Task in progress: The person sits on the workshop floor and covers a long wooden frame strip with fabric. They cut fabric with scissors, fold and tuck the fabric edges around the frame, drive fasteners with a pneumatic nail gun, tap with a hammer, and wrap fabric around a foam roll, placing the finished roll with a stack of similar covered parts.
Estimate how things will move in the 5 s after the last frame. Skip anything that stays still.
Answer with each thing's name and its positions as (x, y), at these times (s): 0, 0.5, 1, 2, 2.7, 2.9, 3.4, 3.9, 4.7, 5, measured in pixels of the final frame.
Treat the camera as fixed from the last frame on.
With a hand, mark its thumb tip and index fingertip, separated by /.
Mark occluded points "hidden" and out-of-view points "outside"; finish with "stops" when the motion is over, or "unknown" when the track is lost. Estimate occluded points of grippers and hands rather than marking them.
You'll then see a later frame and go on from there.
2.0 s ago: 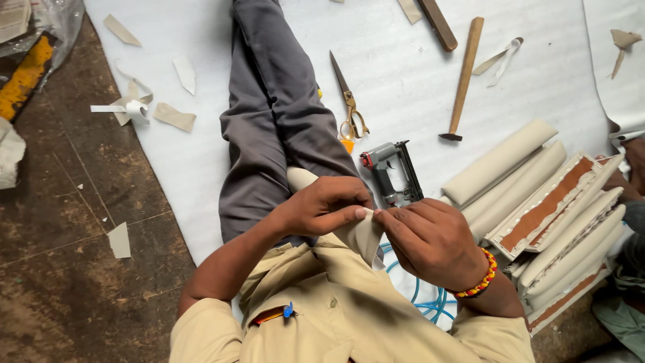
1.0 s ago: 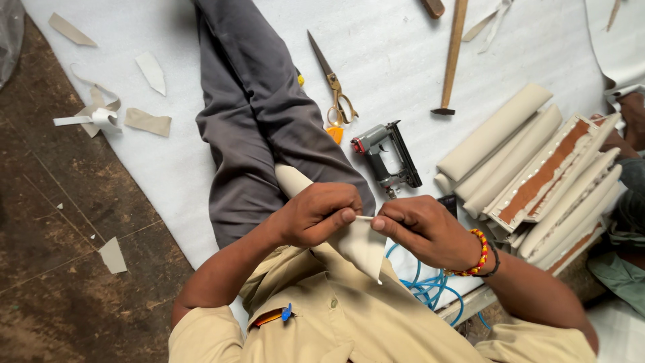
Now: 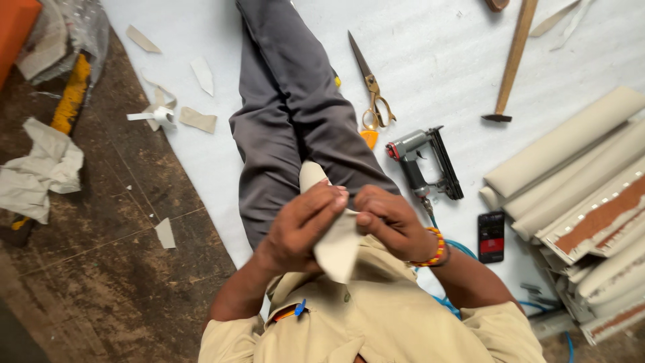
beige fabric-covered wooden strip: (329, 217) (276, 184) (273, 168) (264, 168) (272, 140) (273, 134) (273, 131) (275, 132) (271, 130) (277, 131)
grey and red pneumatic nail gun with blue hose: (423, 161) (423, 161) (423, 161) (423, 161) (424, 160) (422, 160) (396, 156) (333, 175) (353, 171) (424, 144)
left hand: (344, 248)/(342, 202) (279, 197)/(295, 156) (254, 190)/(292, 156) (290, 156)/(249, 131) (283, 121)/(236, 115) (285, 114)/(240, 107) (293, 111)/(246, 106) (293, 119)/(254, 112) (292, 112)/(234, 99) (301, 117)/(241, 102)
right hand: (359, 220)/(367, 229) (300, 194)/(308, 202) (292, 174)/(296, 183) (289, 162)/(294, 174) (399, 139)/(414, 142) (392, 167)/(413, 155) (389, 175)/(403, 151) (347, 187)/(347, 158) (353, 179)/(363, 156) (417, 160)/(430, 141)

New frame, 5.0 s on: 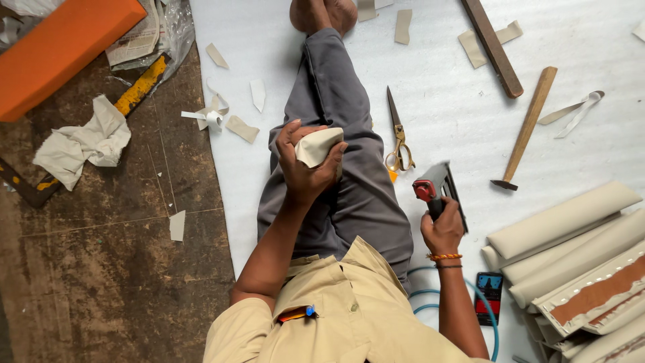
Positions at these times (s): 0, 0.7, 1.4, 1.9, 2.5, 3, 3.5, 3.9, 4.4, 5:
beige fabric-covered wooden strip: (321, 150) (319, 158) (316, 169) (318, 153) (331, 149) (336, 153) (331, 153) (331, 148) (335, 149) (337, 162)
grey and red pneumatic nail gun with blue hose: (439, 193) (429, 213) stops
left hand: (343, 144)/(300, 120) (306, 165)/(303, 129) (311, 158)/(316, 147) (313, 161)/(318, 133) (320, 163)/(322, 134) (326, 172)/(324, 146) (328, 171)/(323, 147) (326, 168)/(323, 142) (332, 166)/(326, 145) (327, 178)/(322, 157)
right hand: (428, 208)/(443, 194) (351, 202)/(371, 173) (310, 155)/(294, 145) (336, 163)/(318, 153) (347, 179)/(356, 168) (342, 160)/(356, 182) (337, 179)/(328, 170) (336, 169)/(338, 165) (338, 156)/(348, 175) (354, 169)/(340, 166)

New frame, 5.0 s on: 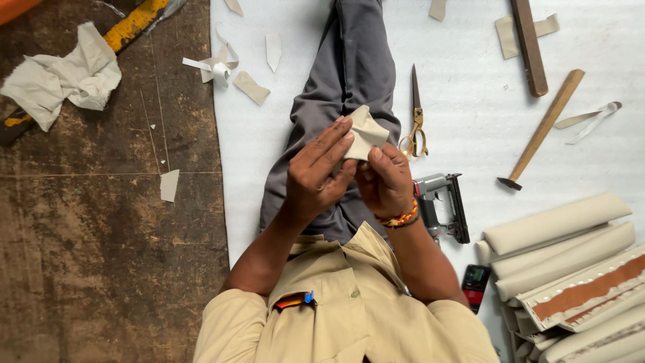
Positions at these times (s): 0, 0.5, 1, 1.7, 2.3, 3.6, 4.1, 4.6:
beige fabric-covered wooden strip: (363, 139) (355, 142) (348, 131) (346, 149) (349, 150) (350, 185) (370, 180) (382, 172)
left hand: (351, 155)/(351, 132) (342, 165)/(344, 152) (342, 155)/(341, 154) (334, 168)/(333, 157) (341, 172)/(340, 156) (346, 214)/(348, 154) (365, 202)/(371, 182) (376, 199)/(377, 163)
right hand: (378, 150)/(363, 144) (374, 154)/(361, 156) (365, 127)/(350, 133) (359, 167)/(349, 168) (369, 162)/(354, 164) (361, 209)/(361, 215) (381, 206)/(395, 194) (383, 203)/(373, 187)

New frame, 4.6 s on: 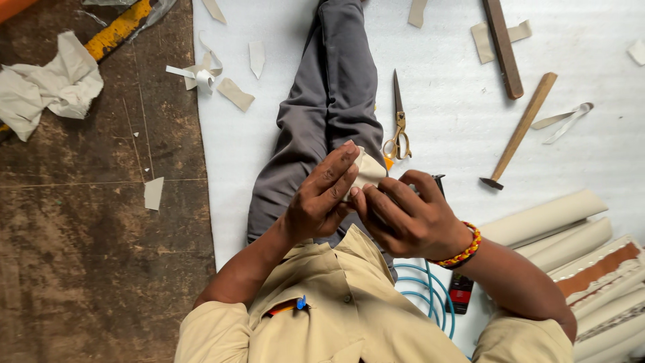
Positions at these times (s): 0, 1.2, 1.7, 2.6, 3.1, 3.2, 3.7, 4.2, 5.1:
beige fabric-covered wooden strip: (364, 174) (376, 171) (363, 172) (362, 165) (363, 162) (362, 163) (349, 165) (352, 168) (333, 124)
left hand: (360, 202)/(359, 166) (377, 193)/(369, 153) (364, 202)/(359, 159) (353, 193)/(346, 185) (360, 193)/(360, 189) (359, 194)/(356, 186) (356, 205)/(339, 139) (357, 202)/(343, 143) (296, 129)/(331, 96)
right hand: (366, 205)/(355, 190) (385, 190)/(377, 184) (370, 188)/(368, 187) (364, 192)/(355, 181) (366, 185)/(365, 181) (360, 185)/(361, 183) (341, 193)/(349, 183) (357, 192)/(357, 185) (326, 151)/(320, 128)

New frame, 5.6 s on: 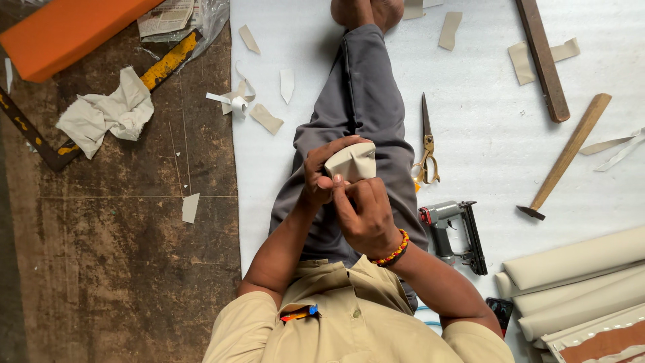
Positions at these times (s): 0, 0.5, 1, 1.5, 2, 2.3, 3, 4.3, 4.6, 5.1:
beige fabric-covered wooden strip: (351, 164) (345, 153) (341, 170) (345, 159) (340, 157) (340, 156) (339, 151) (336, 176) (334, 182) (329, 176)
grey and red pneumatic nail gun with blue hose: (453, 233) (453, 233) (453, 228) (470, 203) (380, 205) (377, 207) (371, 204) (451, 239) stops
left hand: (325, 185)/(357, 138) (330, 157)/(345, 129) (330, 175)/(336, 138) (338, 164)/(340, 128) (338, 168)/(335, 130) (343, 168)/(335, 130) (341, 162)/(331, 125) (328, 189)/(328, 152) (326, 197)/(330, 161) (329, 197)/(342, 164)
right hand: (345, 194)/(337, 173) (338, 180)/(330, 167) (429, 224)/(453, 220) (458, 224)/(464, 220) (389, 228)/(389, 210) (385, 229)/(386, 213) (377, 225)/(381, 209) (347, 172)/(335, 174) (351, 179)/(338, 179) (344, 177)/(332, 174)

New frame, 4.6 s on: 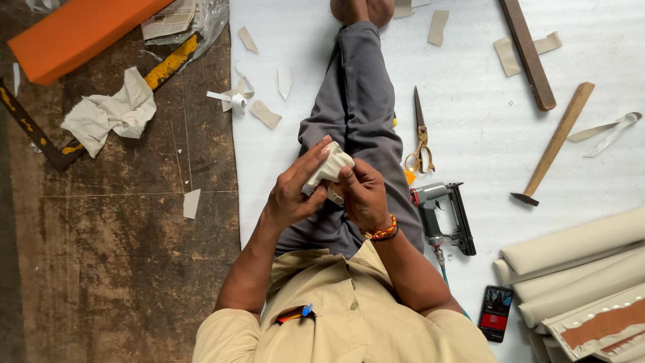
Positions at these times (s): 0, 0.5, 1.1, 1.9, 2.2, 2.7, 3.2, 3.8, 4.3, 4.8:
beige fabric-covered wooden strip: (331, 170) (326, 165) (328, 170) (334, 157) (330, 157) (329, 158) (326, 156) (330, 155) (331, 157) (334, 152)
grey and red pneumatic nail gun with blue hose: (442, 214) (442, 214) (442, 214) (457, 191) (390, 187) (376, 184) (374, 181) (367, 190) (419, 190) (454, 213)
left hand: (324, 185)/(327, 147) (327, 185)/(338, 150) (337, 172)/(338, 153) (342, 161)/(348, 145) (339, 162)/(342, 149) (334, 165)/(333, 161) (334, 164)/(334, 156) (338, 159)/(344, 146) (339, 161)/(342, 147) (342, 161)/(310, 122)
right hand: (347, 168)/(335, 168) (340, 167)/(329, 165) (409, 165)/(408, 175) (449, 216)/(455, 207) (401, 217)/(404, 198) (385, 214)/(387, 203) (385, 213)/(388, 196) (387, 224)/(384, 207) (425, 211)/(426, 197) (437, 214)/(453, 202)

